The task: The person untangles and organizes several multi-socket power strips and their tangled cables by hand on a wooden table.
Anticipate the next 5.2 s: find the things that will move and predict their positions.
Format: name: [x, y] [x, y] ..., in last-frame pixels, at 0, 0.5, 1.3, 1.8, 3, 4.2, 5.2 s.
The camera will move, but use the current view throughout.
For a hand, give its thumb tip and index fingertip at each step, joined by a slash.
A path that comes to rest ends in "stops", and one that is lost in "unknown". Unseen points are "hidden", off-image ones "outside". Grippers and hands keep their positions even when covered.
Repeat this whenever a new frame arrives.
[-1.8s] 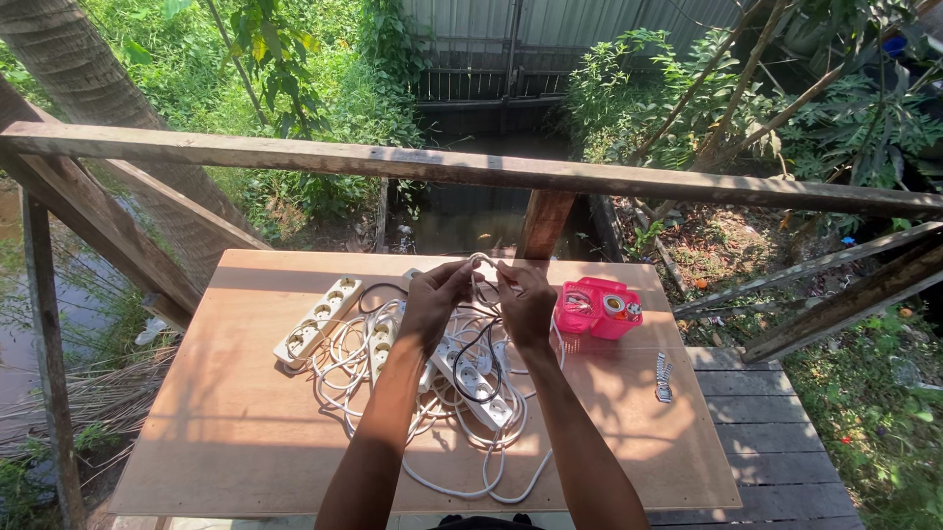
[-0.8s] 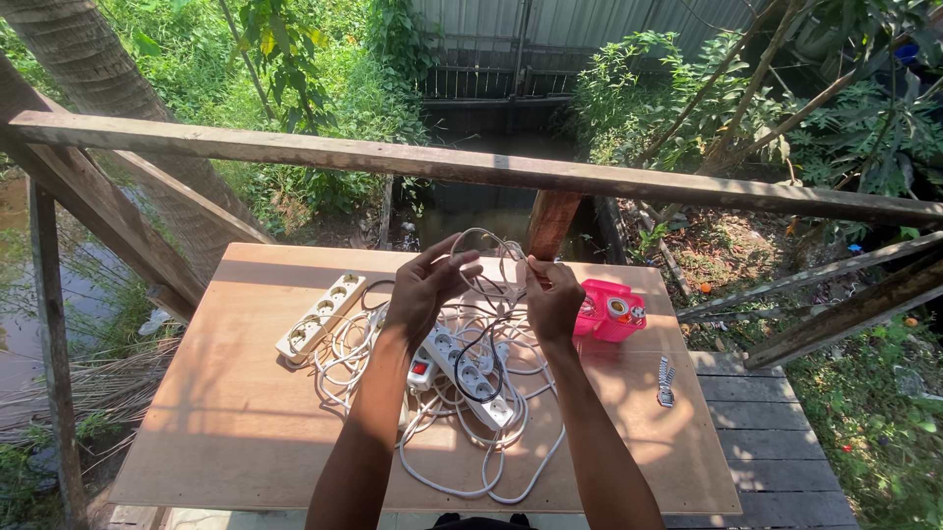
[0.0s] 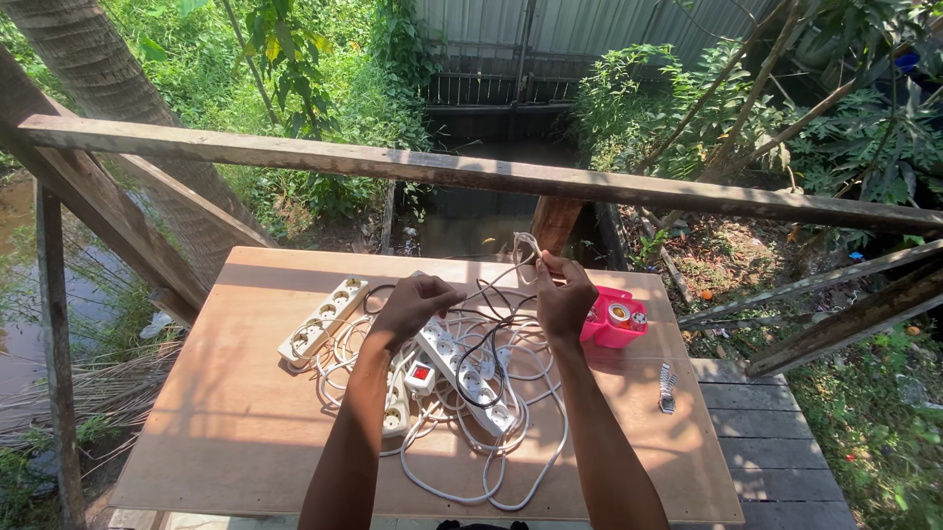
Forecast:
thin white coiled cable: [523, 253] [519, 235] [500, 245] [514, 242] [433, 235] [478, 243] [506, 258]
left hand: [461, 297]/[458, 305] [474, 279]/[474, 274] [505, 268]/[502, 250] [517, 257]/[512, 243] [437, 237]/[437, 231] [464, 257]/[477, 251] [503, 288]/[497, 262]
right hand: [539, 261]/[546, 253] [528, 247]/[536, 241] [511, 262]/[516, 255] [518, 270]/[518, 263] [489, 274]/[486, 265] [489, 268]/[498, 258] [516, 268]/[528, 276]

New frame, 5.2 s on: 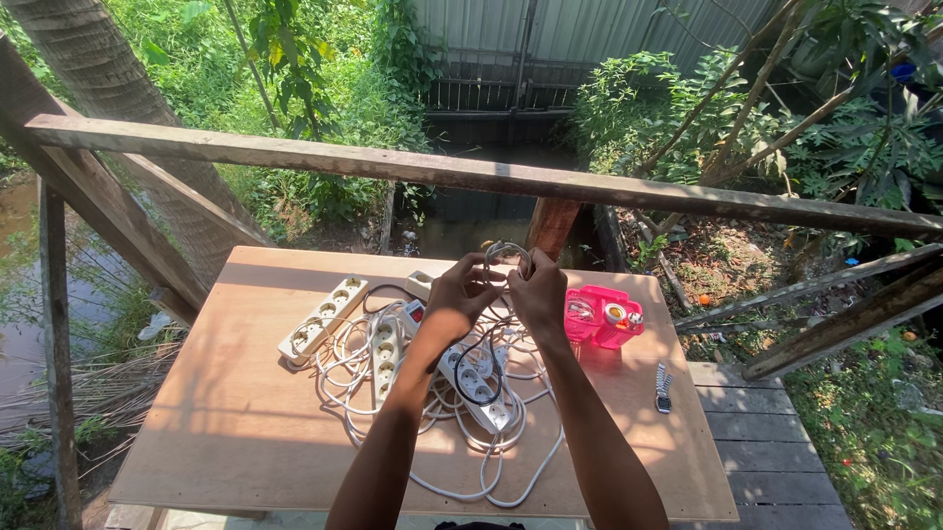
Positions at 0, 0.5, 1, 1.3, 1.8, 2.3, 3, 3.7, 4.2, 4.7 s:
thin white coiled cable: [504, 259] [517, 258] [476, 241] [459, 235] [481, 241] [455, 232] [442, 242] [418, 235] [420, 240] [433, 238]
left hand: [501, 289]/[495, 263] [504, 293]/[502, 278] [474, 265]/[469, 254] [453, 254]/[450, 244] [472, 268]/[472, 257] [452, 243]/[449, 237] [439, 235]/[437, 232] [425, 243]/[421, 234] [437, 246]/[433, 239] [447, 248]/[449, 243]
right hand: [514, 269]/[525, 277] [506, 282]/[515, 281] [506, 282]/[502, 289] [524, 265]/[517, 257] [494, 270]/[483, 256] [468, 290]/[477, 270] [469, 308]/[476, 300] [490, 299]/[484, 295] [500, 289]/[496, 283] [492, 282]/[490, 278]

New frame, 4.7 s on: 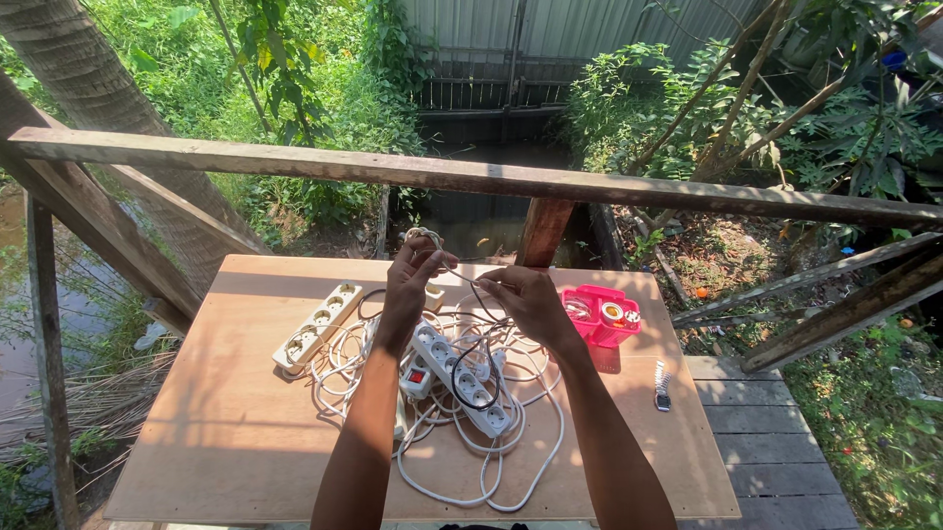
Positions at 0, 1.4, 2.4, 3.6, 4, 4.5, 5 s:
thin white coiled cable: [424, 243] [450, 254] [455, 246] [467, 270] [463, 265] [451, 264] [434, 268]
left hand: [439, 252]/[441, 247] [474, 275]/[474, 249] [459, 254]/[451, 239] [467, 279]/[464, 256] [458, 284]/[458, 258] [446, 278]/[446, 262] [439, 287]/[436, 261]
right hand: [485, 285]/[482, 281] [488, 266]/[486, 260] [475, 261]/[476, 258] [476, 279]/[471, 264] [473, 293]/[461, 268] [454, 286]/[450, 274] [442, 291]/[441, 270]

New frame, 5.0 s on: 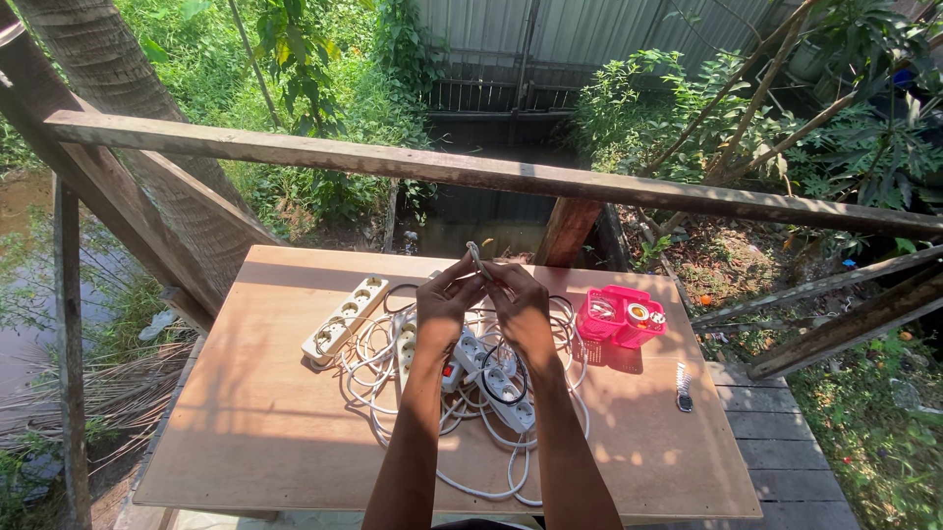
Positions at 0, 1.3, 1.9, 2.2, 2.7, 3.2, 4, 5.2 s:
thin white coiled cable: [476, 259] [490, 260] [491, 265] [498, 256] [480, 254] [475, 247] [450, 230] [470, 243]
left hand: [479, 278]/[475, 253] [477, 288]/[475, 269] [443, 281]/[439, 279] [454, 287]/[460, 300] [453, 251]/[473, 262] [470, 243]/[479, 242] [442, 225]/[452, 220] [471, 255]/[470, 229]
right hand: [485, 282]/[483, 261] [499, 276]/[504, 266] [506, 276]/[511, 268] [508, 273]/[514, 266] [488, 272]/[493, 265] [485, 272]/[489, 261] [475, 279]/[471, 272] [498, 265]/[503, 261]

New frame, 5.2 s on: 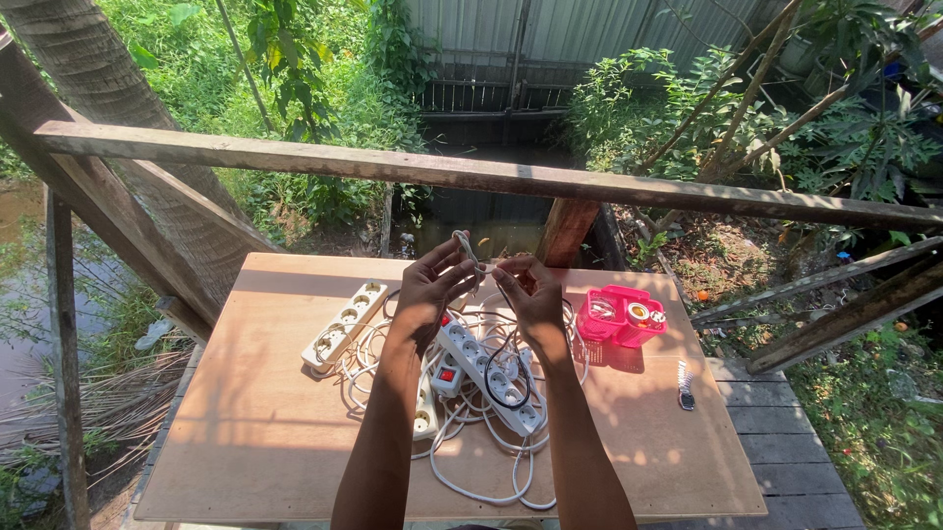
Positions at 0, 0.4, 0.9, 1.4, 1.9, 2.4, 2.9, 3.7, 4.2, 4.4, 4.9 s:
thin white coiled cable: [467, 252] [469, 252] [474, 257] [488, 254] [497, 254] [499, 254] [490, 255] [466, 245] [494, 254] stops
left hand: [468, 264]/[467, 237] [462, 258]/[467, 236] [466, 257]/[473, 240] [479, 253]/[490, 238] [487, 252]/[498, 236] [504, 275]/[500, 246] [504, 274]/[490, 248] [469, 258]/[460, 230] [484, 273]/[482, 249] [491, 274]/[491, 251] [495, 274]/[491, 251]
right hand: [496, 274]/[500, 269] [493, 274]/[501, 269] [494, 277]/[500, 267] [500, 287]/[503, 269] [498, 289]/[507, 270] [503, 284]/[511, 271] [494, 283]/[504, 271] [522, 285]/[522, 277] [509, 267]/[512, 256] [498, 268]/[500, 257] [499, 277]/[493, 267]

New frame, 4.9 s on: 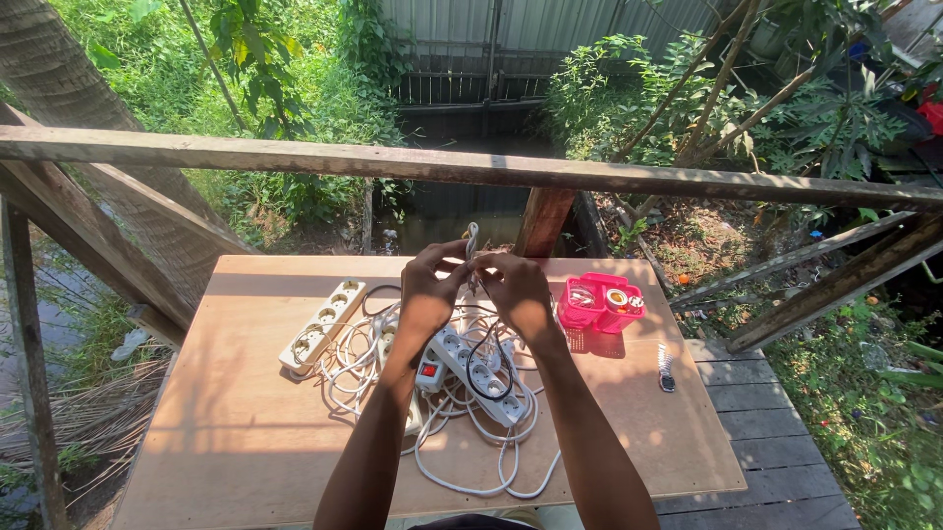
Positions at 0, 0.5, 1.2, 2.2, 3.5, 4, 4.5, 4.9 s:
thin white coiled cable: [471, 247] [455, 238] [484, 243] [466, 243] [457, 242] [460, 235] [472, 237] [476, 235]
left hand: [473, 264]/[469, 242] [450, 245]/[443, 228] [481, 261]/[477, 238] [462, 256]/[458, 236] [454, 254]/[448, 234] [454, 247]/[443, 229] [469, 250]/[464, 221] [487, 274]/[481, 231]
right hand: [478, 268]/[471, 258] [471, 297]/[491, 271] [485, 256]/[484, 244] [492, 250]/[483, 240] [504, 254]/[505, 252] [469, 285]/[465, 270] [471, 284]/[478, 278] [486, 275]/[487, 275]

